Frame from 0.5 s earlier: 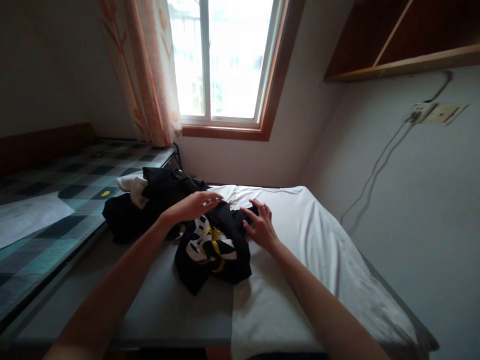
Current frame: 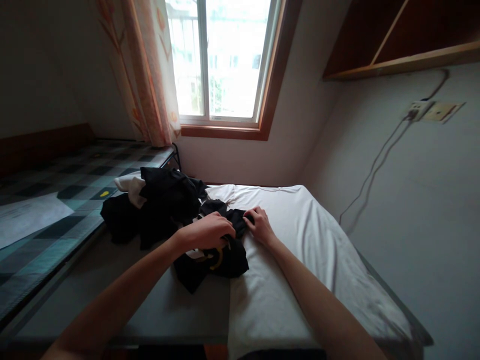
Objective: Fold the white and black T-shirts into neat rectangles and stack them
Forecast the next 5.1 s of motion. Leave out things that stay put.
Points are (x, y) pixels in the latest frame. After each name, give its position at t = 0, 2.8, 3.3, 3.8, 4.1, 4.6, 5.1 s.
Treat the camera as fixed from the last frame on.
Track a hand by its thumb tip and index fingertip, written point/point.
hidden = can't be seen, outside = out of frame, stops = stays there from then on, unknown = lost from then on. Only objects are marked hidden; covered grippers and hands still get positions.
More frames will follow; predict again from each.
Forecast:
black T-shirt with white LIFE print: (215, 250) (209, 250) (201, 202) (202, 211) (208, 211) (253, 143) (305, 264)
left hand: (229, 244)/(236, 243) (135, 255)/(142, 240) (142, 155)/(143, 158) (176, 165)/(179, 160) (158, 193)/(158, 188) (196, 120)/(191, 113) (235, 168)/(241, 156)
right hand: (245, 218)/(244, 216) (241, 254)/(233, 232) (262, 147)/(258, 150) (253, 213)/(257, 210) (258, 178)/(259, 172) (339, 109)/(344, 101) (422, 180)/(408, 169)

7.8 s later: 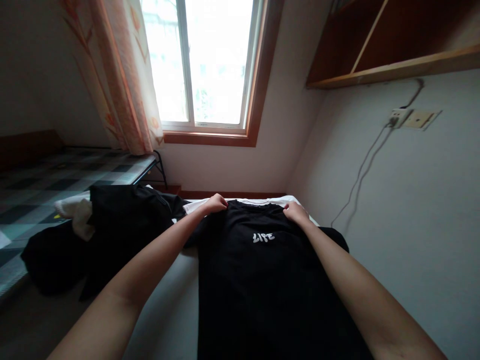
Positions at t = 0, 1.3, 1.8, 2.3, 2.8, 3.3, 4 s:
black T-shirt with white LIFE print: (266, 275) (263, 267) (257, 270) (254, 263) (257, 252) (253, 256) (258, 260)
left hand: (225, 209)/(228, 208) (213, 200)/(205, 200) (207, 206)/(202, 206) (229, 197)/(222, 200) (229, 185)/(226, 184) (224, 191)/(220, 193) (220, 201)/(220, 195)
right hand: (285, 211)/(283, 210) (273, 205)/(276, 200) (275, 203)/(275, 199) (269, 199)/(271, 197) (281, 184)/(279, 185) (273, 194)/(271, 194) (273, 196)/(272, 190)

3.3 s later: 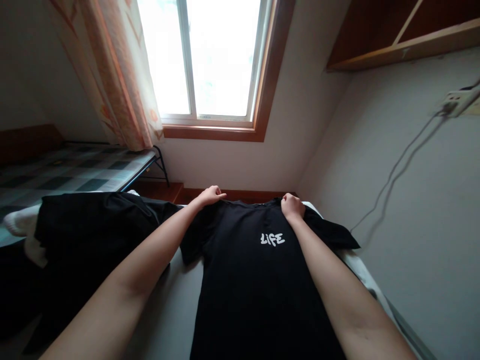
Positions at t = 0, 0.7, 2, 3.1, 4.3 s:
black T-shirt with white LIFE print: (259, 277) (265, 283) (276, 286) (281, 293) (293, 335)
left hand: (225, 196)/(220, 197) (220, 208)/(220, 201) (240, 225)/(238, 211) (239, 225)/(238, 211) (215, 272)/(221, 264)
right hand: (285, 199)/(282, 199) (285, 202)/(283, 195) (329, 213)/(325, 215) unknown

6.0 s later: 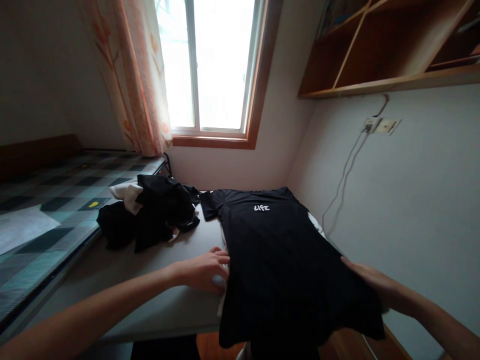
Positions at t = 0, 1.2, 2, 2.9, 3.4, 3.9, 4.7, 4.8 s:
left hand: (224, 294)/(231, 290) (223, 269)/(221, 270) (223, 217)/(220, 208) (222, 218)/(221, 211) (217, 217)/(220, 211) (216, 216)/(217, 214) (221, 219)/(218, 212) (221, 219)/(219, 211)

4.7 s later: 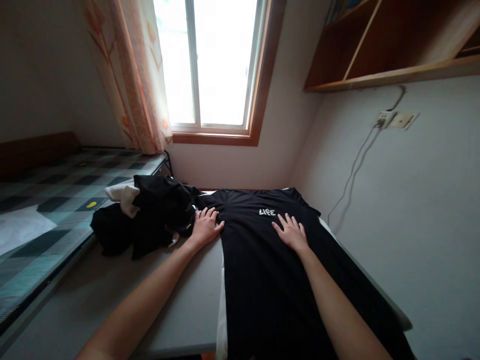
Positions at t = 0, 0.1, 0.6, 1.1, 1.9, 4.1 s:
plain black T-shirt: (160, 210) (160, 210) (160, 210) (160, 210) (176, 186) (239, 206)
left hand: (223, 221)/(220, 213) (224, 221)/(221, 213) (231, 234)/(233, 221) (216, 210)/(217, 208) (170, 169)/(162, 162) (196, 185)/(196, 190)
right hand: (273, 223)/(279, 215) (274, 222)/(279, 215) (261, 211)/(266, 207) (262, 215)/(265, 208) (257, 210)/(257, 207) (286, 200)/(289, 208)

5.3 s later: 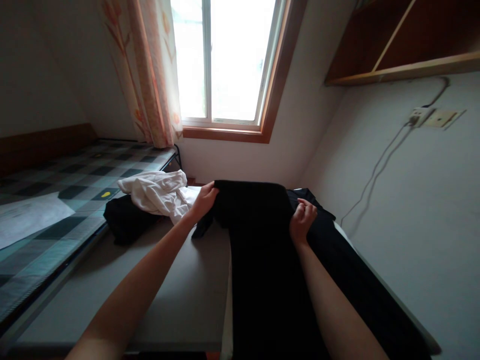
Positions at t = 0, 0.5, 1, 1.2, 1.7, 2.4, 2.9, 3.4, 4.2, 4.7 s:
plain black T-shirt: (251, 210) (253, 217) (256, 217) (256, 217) (242, 212) (238, 215) (239, 218) (236, 211) (238, 238) (259, 197)
left hand: (219, 188)/(221, 192) (221, 201)/(221, 201) (225, 229)/(233, 221) (225, 223)/(228, 223) (222, 192)/(223, 196) (221, 199)/(220, 198) (214, 216)/(221, 204) (214, 175)/(216, 187) (230, 222)/(245, 219) unknown
right hand: (300, 205)/(296, 202) (291, 212)/(293, 208) (298, 202)/(296, 206) (296, 203)/(295, 207) (260, 217)/(261, 208) (259, 216)/(259, 212) (266, 213)/(262, 212) (266, 197)/(261, 197) (232, 213)/(224, 208) (311, 166)/(309, 165)

